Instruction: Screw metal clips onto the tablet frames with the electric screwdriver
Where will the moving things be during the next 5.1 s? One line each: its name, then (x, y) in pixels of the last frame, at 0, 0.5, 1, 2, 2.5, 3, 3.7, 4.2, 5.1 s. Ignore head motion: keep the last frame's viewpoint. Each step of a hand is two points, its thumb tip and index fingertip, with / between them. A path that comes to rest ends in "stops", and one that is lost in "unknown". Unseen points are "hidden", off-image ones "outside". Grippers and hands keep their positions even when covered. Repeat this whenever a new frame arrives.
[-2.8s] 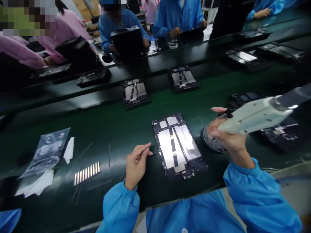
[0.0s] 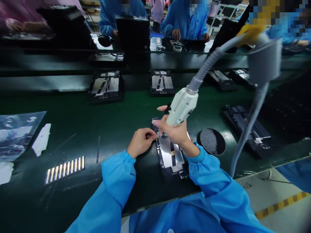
white electric screwdriver: (182, 107) (168, 112) (168, 113) (263, 122) (229, 125) (231, 127) (179, 110) (175, 108) (168, 112)
black tablet frame with silver panels: (173, 152) (173, 152) (173, 152) (173, 152) (173, 152) (173, 152) (173, 152) (173, 152) (177, 147)
right hand: (152, 121)/(159, 111) (143, 125)/(148, 121) (142, 126)/(148, 118) (224, 127)/(227, 124) (207, 128)/(209, 125) (208, 129)/(211, 121) (160, 123)/(162, 115) (150, 121)/(154, 110) (148, 124)/(150, 117)

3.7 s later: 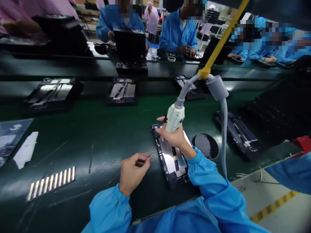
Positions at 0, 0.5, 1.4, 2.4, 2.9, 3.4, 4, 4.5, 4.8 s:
white electric screwdriver: (175, 117) (170, 115) (164, 119) (170, 130) (171, 127) (237, 125) (219, 128) (226, 130) (241, 127)
black tablet frame with silver panels: (174, 154) (174, 154) (174, 153) (153, 89) stops
black tablet frame with silver panels: (122, 91) (122, 91) (122, 91) hidden hidden hidden (171, 147) (171, 152) (171, 152)
left hand: (150, 158)/(149, 161) (145, 155)/(149, 153) (190, 194)/(191, 186) unknown
right hand: (156, 130)/(158, 121) (147, 127)/(150, 117) (145, 130)/(147, 124) (160, 138)/(165, 130) (165, 133)/(171, 131) (210, 126)/(214, 124) (201, 131)/(205, 127) (202, 131)/(207, 126) (201, 131)/(208, 121)

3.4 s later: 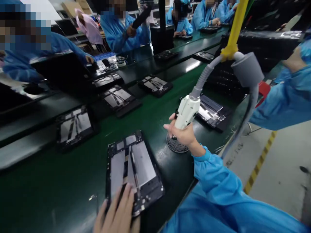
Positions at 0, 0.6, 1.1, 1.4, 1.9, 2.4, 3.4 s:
white electric screwdriver: (187, 112) (177, 120) (181, 122) (178, 121) (157, 133) (136, 139) (107, 146)
right hand: (163, 126)/(168, 121) (162, 132)/(165, 126) (161, 133)/(164, 125) (150, 141)/(153, 126) (130, 156)/(131, 139) (109, 170)/(114, 147) (90, 174)/(93, 163)

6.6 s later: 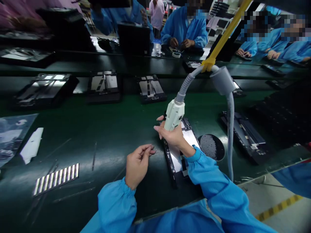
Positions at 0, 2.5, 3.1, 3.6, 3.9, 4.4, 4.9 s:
white electric screwdriver: (174, 115) (254, 128) (243, 138) (236, 136) (238, 138) (261, 136) (242, 126)
black tablet frame with silver panels: (104, 85) hidden (179, 143) (173, 147) stops
right hand: (155, 127)/(158, 121) (225, 129)/(228, 126) (219, 137)/(222, 132) (216, 137)/(218, 133) (215, 137)/(218, 138) (219, 136)/(227, 126) (198, 133)/(203, 120)

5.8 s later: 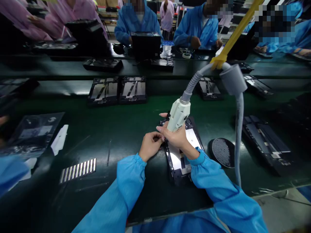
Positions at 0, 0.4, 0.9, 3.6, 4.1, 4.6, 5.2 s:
white electric screwdriver: (178, 115) (178, 115) (176, 117) (307, 142) (264, 121) (261, 125) (261, 123)
black tablet frame with silver panels: (104, 91) (104, 91) (104, 91) (162, 143) stops
round black screw tray: (225, 153) (225, 153) (225, 153) (225, 153) (231, 157) (221, 149) (215, 129)
left hand: (167, 139)/(164, 139) (166, 140)/(163, 137) (167, 139)/(163, 138) (180, 170)/(180, 151) (234, 172)/(240, 146) (225, 155)/(228, 132) (220, 138)/(215, 119)
right hand: (156, 128)/(161, 115) (155, 128)/(160, 115) (154, 129)/(158, 121) (257, 139)/(263, 133) (246, 124)/(248, 124) (249, 123)/(251, 125) (243, 125)/(245, 128)

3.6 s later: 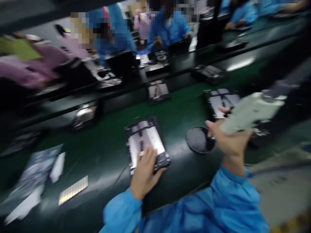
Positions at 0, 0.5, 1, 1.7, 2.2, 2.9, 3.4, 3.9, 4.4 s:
white electric screwdriver: (250, 113) (227, 101) (222, 106) (223, 103) (226, 109) (212, 119) (200, 119) (196, 113) (143, 125)
black tablet frame with silver panels: (146, 146) (138, 147) (138, 147) (138, 147) (138, 147) (154, 152) (163, 154) (168, 153) (165, 156)
round black screw tray: (200, 140) (210, 143) (198, 138) (190, 121) (191, 136) (193, 147) stops
left hand: (162, 167)/(159, 150) (216, 157)/(217, 130) (204, 143)/(201, 120) (197, 127)/(187, 112) (198, 136)/(182, 124) (135, 133)/(130, 129) (149, 139)/(145, 129) (179, 197)/(177, 179) (155, 164)/(152, 154)
right hand: (212, 121)/(219, 114) (212, 109)/(215, 108) (210, 108)/(215, 108) (208, 110)/(212, 112) (203, 115)/(209, 110) (187, 125)/(191, 120) (181, 125)/(184, 121) (163, 125)/(168, 115) (126, 139)/(129, 132)

